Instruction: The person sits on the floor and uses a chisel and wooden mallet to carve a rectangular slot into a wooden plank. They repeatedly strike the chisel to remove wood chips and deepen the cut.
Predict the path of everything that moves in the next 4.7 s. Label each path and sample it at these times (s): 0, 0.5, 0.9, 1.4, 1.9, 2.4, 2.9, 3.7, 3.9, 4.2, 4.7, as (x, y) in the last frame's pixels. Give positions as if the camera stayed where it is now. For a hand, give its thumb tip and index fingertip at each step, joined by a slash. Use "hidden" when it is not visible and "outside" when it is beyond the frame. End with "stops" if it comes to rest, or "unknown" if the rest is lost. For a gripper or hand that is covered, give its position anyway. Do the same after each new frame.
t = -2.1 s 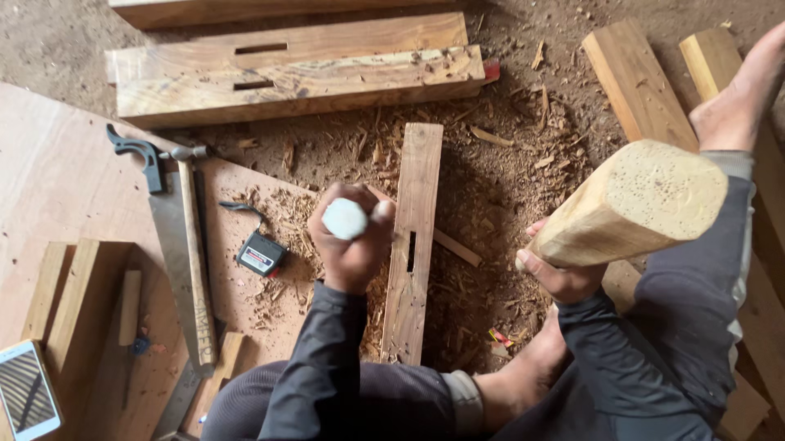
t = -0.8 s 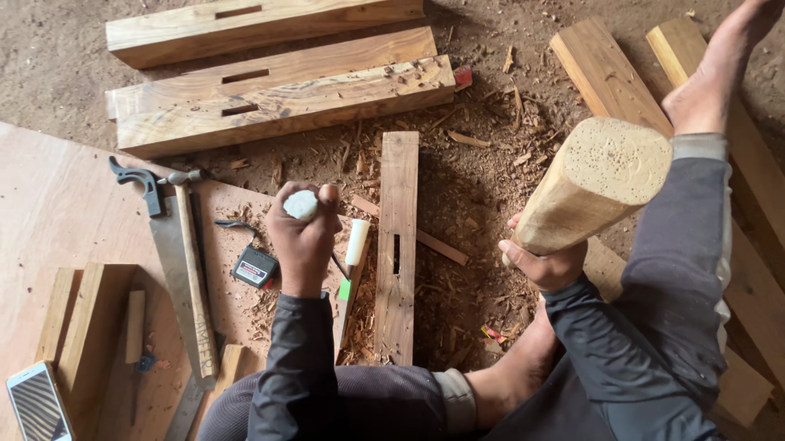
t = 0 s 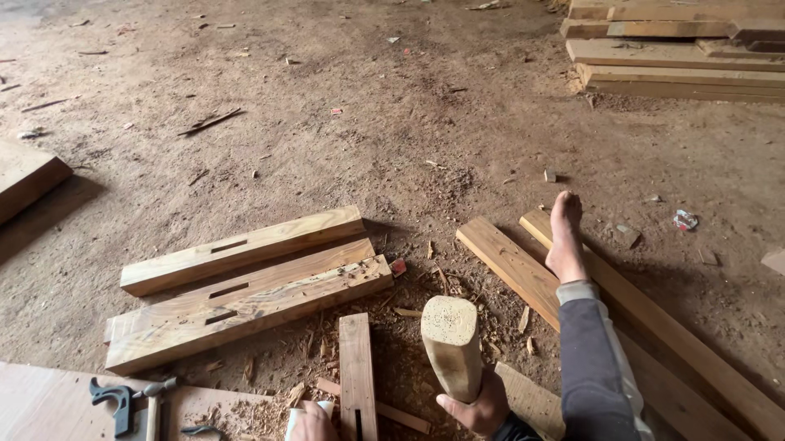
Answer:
wooden club mallet: (453, 349) (450, 352) (482, 317) (487, 322) (491, 319) (491, 319) (488, 325) (557, 339) (413, 358) (417, 286) (561, 410)
narrow chisel with white handle and green band: (324, 412) (275, 394) (280, 360) (289, 365) (296, 372) (290, 374) (285, 378) (319, 373) (301, 399) (324, 364) outside
left hand: (328, 411)/(316, 402) (279, 386)/(260, 357) (288, 330)/(274, 335) (311, 356)/(289, 356) (309, 350)/(295, 362) (288, 351)/(278, 361) (266, 358)/(258, 370) (363, 338)/(352, 349) (351, 342)/(347, 340) (369, 334)/(357, 345) (397, 380)/(383, 365)
right hand: (564, 200)/(574, 192) (571, 201)/(582, 194) (459, 370)/(460, 340) (451, 377)/(455, 355) (450, 377)/(455, 355) (451, 378)/(455, 356) (451, 381)/(456, 357) (438, 377)/(441, 326) (464, 398)/(450, 343) (447, 393)/(448, 368) (478, 425)/(489, 396)

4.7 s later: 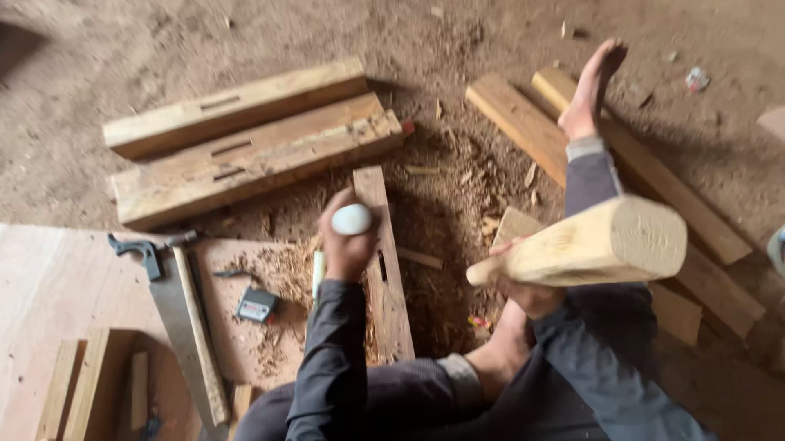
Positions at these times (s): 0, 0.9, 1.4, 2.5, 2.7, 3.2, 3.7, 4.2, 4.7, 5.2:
wooden club mallet: (577, 249) (597, 229) (594, 231) (453, 244) (534, 180) (563, 217) (553, 194) stops
narrow chisel with white handle and green band: (356, 225) (377, 229) (395, 228) (373, 243) (347, 235) (316, 227) (335, 244) (366, 243) (419, 252) (409, 252)
left hand: (430, 218)/(416, 205) (408, 216)/(391, 224) (423, 217)/(411, 220) (396, 212)/(383, 198) (356, 204)/(353, 208) (336, 221)/(308, 201) (338, 220)/(332, 225) (395, 227)/(378, 239) (446, 252)/(435, 244) (442, 251)/(425, 248)
right hand: (494, 270)/(508, 243) (505, 266)/(524, 238) (501, 269)/(523, 239) (492, 272)/(489, 227) (503, 262)/(515, 225) (484, 257)/(497, 224) (480, 249)/(494, 216) stops

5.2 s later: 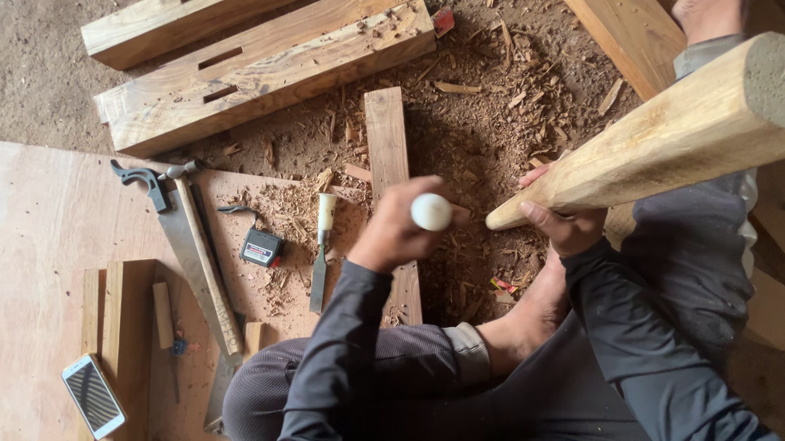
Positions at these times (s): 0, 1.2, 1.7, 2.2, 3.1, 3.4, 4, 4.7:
wooden club mallet: (644, 147) (568, 160) (637, 180) (630, 176) (624, 174) (621, 185) (610, 181) (771, 180)
narrow chisel with white handle and green band: (423, 216) (363, 218) (318, 234) (329, 223) (332, 217) (332, 221) (331, 218) (337, 225)
left hand: (465, 218)/(444, 212) (382, 193)/(373, 199) (321, 195)/(308, 204) (329, 185)/(317, 200) (331, 184)/(320, 190) (334, 188)/(325, 202) (335, 188)/(326, 198) (356, 189)/(345, 205)
right hand: (524, 205)/(548, 168) (553, 272)/(582, 219) (525, 229)/(545, 193) (521, 228)/(533, 200) (519, 229)/(530, 202) (518, 234)/(533, 202) (515, 232)/(523, 209) (582, 191)/(636, 97)

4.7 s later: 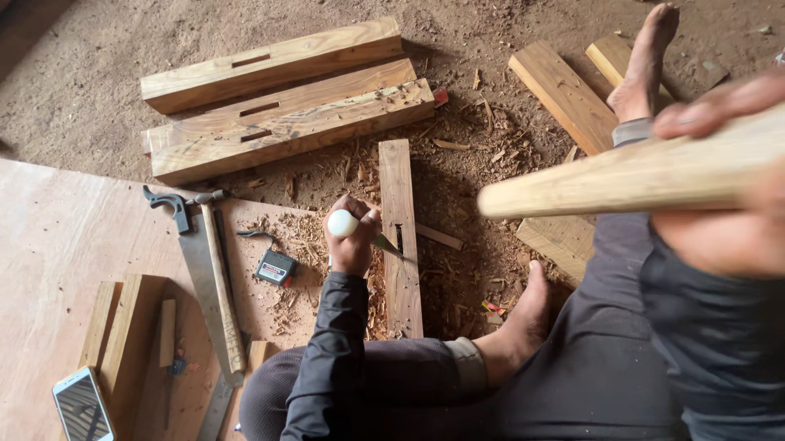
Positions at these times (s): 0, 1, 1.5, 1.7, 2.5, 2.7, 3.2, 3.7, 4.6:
wooden club mallet: (675, 172) (493, 204) (589, 203) (586, 187) (587, 175) (581, 178) (583, 171) (503, 235) (494, 220)
wide chisel with battered white handle: (327, 274) (327, 274) (327, 274) (327, 274) (345, 237) (347, 240) (288, 219) (274, 233) (294, 279)
narrow chisel with white handle and green band: (362, 233) (381, 239) (431, 262) (397, 218) (325, 242) stops
left hand: (371, 213)/(362, 225) (417, 231)/(405, 234) (463, 274)/(457, 232) (414, 236)/(397, 203) (360, 226)/(341, 214) (352, 220)/(333, 210) (289, 220)/(270, 204) (258, 213)/(235, 207) (284, 243)/(279, 230)
right hand: (560, 189)/(589, 125) (507, 269)/(518, 227) (513, 247)/(525, 221) (520, 240)/(543, 206) (510, 235)/(521, 210) (509, 236)/(520, 212) (507, 233)/(519, 209) (496, 245)/(518, 222) (587, 237)/(588, 260)

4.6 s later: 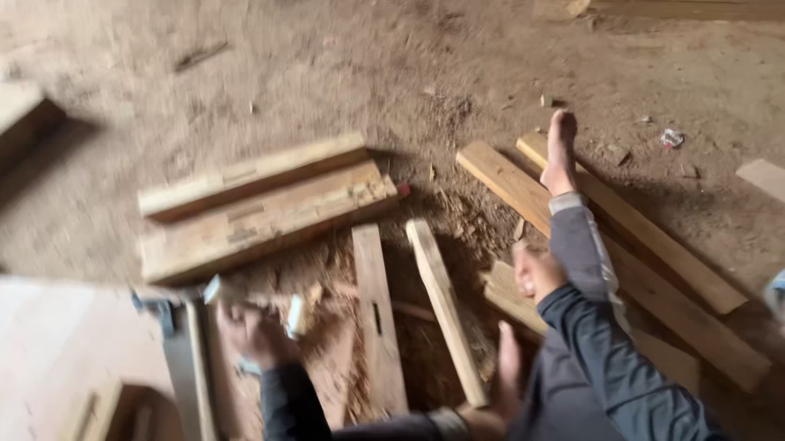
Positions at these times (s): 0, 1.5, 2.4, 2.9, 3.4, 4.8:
wooden club mallet: (444, 309) (444, 309) (444, 309) (444, 309) (431, 262) (472, 202)
wide chisel with battered white handle: (243, 312) (230, 240) (290, 240) (322, 239) (314, 245) (330, 253)
left hand: (230, 278)/(223, 266) (231, 224)/(222, 221) (502, 215)/(491, 213) (303, 213)/(301, 216) (304, 223)/(298, 214) (339, 232)/(332, 245)
right hand: (519, 244)/(524, 265) (534, 219)/(536, 214) (472, 248)/(488, 225) (449, 284)/(466, 255) (428, 290)/(455, 266) (453, 264)/(454, 243)

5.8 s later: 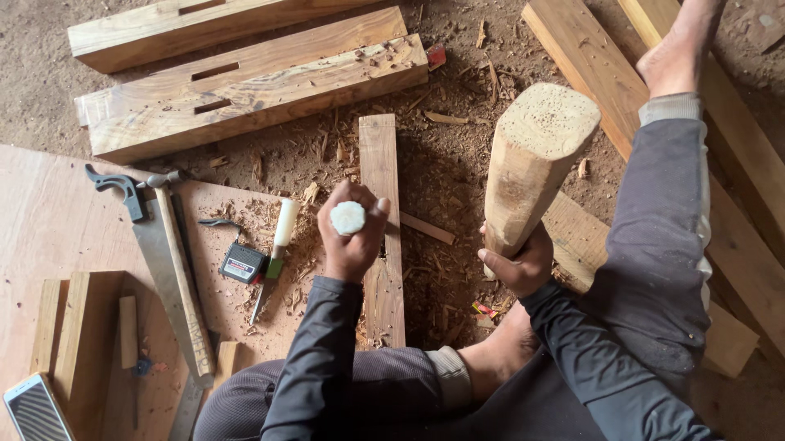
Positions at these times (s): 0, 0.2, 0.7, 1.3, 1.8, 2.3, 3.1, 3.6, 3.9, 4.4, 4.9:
wooden club mallet: (527, 175) (531, 175) (541, 179) (530, 187) hidden (382, 226) (579, 189) (549, 212) (552, 206) (562, 200) (562, 209)
wide chisel with battered white handle: (355, 220) (358, 222) (350, 243) (361, 213) (366, 212) (365, 182) (310, 223) (319, 259) (333, 251) (323, 250) (328, 246)
left hand: (381, 199)/(372, 211) (390, 200)/(376, 210) (379, 211)/(366, 221) (388, 191)/(379, 200) (388, 198)/(379, 200) (391, 184)/(382, 192) (339, 204)/(332, 215) (339, 237)/(332, 246) (359, 232)/(345, 243) (337, 229)/(326, 244) (343, 225)/(334, 237)
right hand: (485, 253)/(500, 219) (485, 250)/(504, 214) (485, 249)/(506, 210) (494, 263)/(513, 214) (498, 292)/(513, 234) (510, 264)/(522, 204) (528, 165)/(551, 131) (481, 246)/(495, 222) (482, 242)/(499, 213) (485, 241)/(500, 213) (483, 245)/(494, 224)

